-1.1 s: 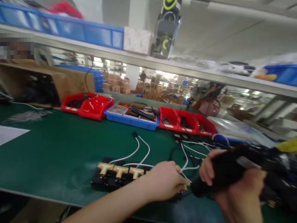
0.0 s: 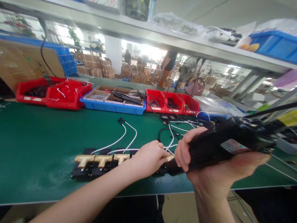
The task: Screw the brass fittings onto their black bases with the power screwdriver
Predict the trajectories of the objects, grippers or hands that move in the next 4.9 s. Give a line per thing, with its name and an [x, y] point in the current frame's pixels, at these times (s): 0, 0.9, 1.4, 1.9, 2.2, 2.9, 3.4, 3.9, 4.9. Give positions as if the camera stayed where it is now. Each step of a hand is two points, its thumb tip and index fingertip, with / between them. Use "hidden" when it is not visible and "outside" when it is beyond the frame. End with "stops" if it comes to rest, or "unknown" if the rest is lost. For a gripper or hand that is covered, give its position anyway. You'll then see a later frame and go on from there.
black power screwdriver: [217, 145] [200, 138] [207, 143] [199, 142] [197, 141] [211, 139] [174, 145] [167, 143] [162, 143]
left hand: [168, 159]/[167, 165] [162, 159]/[164, 166] [158, 163]/[162, 162] [157, 164]/[161, 163] [157, 166]/[161, 166] [157, 164]/[157, 166] [149, 159]/[152, 165] [149, 159]/[150, 166] [142, 165]/[145, 163]
right hand: [282, 159]/[187, 146] [229, 147]/[177, 145] [262, 156]/[181, 142] [238, 156]/[176, 142] [233, 153]/[175, 143] unknown

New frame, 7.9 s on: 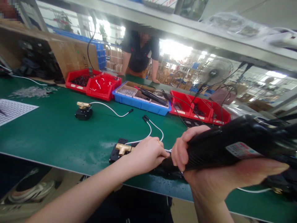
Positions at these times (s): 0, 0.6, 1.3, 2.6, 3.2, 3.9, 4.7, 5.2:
black power screwdriver: [222, 144] [210, 139] [220, 142] [204, 143] [203, 142] [181, 137] [170, 136] [164, 133]

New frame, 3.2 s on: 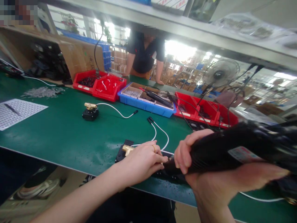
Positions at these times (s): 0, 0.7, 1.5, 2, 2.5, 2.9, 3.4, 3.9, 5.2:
black power screwdriver: [224, 149] [202, 144] [191, 143] [183, 140] [191, 140] [185, 140] [195, 147] [152, 136] [153, 130]
left hand: [164, 166]/[166, 168] [156, 156]/[155, 163] [155, 157]/[154, 166] [153, 157]/[156, 163] [148, 162]/[151, 164] [148, 163]/[151, 164] [146, 162]/[149, 160] [141, 156]/[144, 159] [135, 156]/[139, 152]

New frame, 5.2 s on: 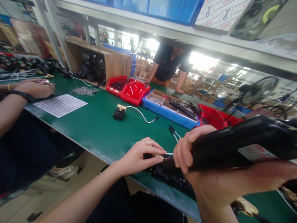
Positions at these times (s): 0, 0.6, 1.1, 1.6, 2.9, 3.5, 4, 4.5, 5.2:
black power screwdriver: [231, 145] [207, 142] [200, 141] hidden [177, 130] [175, 130] [205, 132] [198, 127] [190, 131]
black base with brass fitting and white cable: [120, 113] [120, 113] [120, 113] [120, 113] [120, 113] [120, 113] [120, 113] [120, 115] [130, 153]
left hand: [164, 162]/[167, 159] [158, 163]/[161, 159] [156, 155]/[160, 156] [155, 156]/[159, 153] [154, 156]/[150, 162] [155, 157]/[153, 162] [138, 131]/[139, 131] [122, 120]/[122, 110] [130, 153]/[130, 140]

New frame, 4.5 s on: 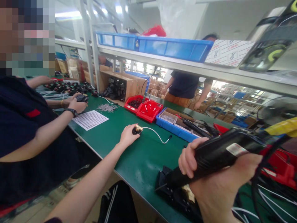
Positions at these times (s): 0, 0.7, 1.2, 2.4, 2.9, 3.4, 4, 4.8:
black power screwdriver: [218, 154] [211, 156] [201, 156] [189, 151] [181, 151] [170, 150] [170, 151] [167, 150]
black base with brass fitting and white cable: [136, 130] [147, 170] [151, 173] [151, 173] [147, 171] [144, 171] stops
left hand: [137, 135]/[138, 125] [147, 170]/[147, 157] [156, 170]/[159, 167] [156, 172]/[160, 169] [156, 172]/[161, 173] [155, 171]/[154, 182] [156, 172]/[160, 170] [156, 172]/[158, 175]
right hand: [274, 164]/[195, 149] [251, 163]/[190, 153] [236, 160]/[179, 153] [212, 155]/[176, 158] [205, 149]/[164, 152] [161, 151]/[156, 151] [158, 149]/[152, 152] [175, 150]/[152, 151]

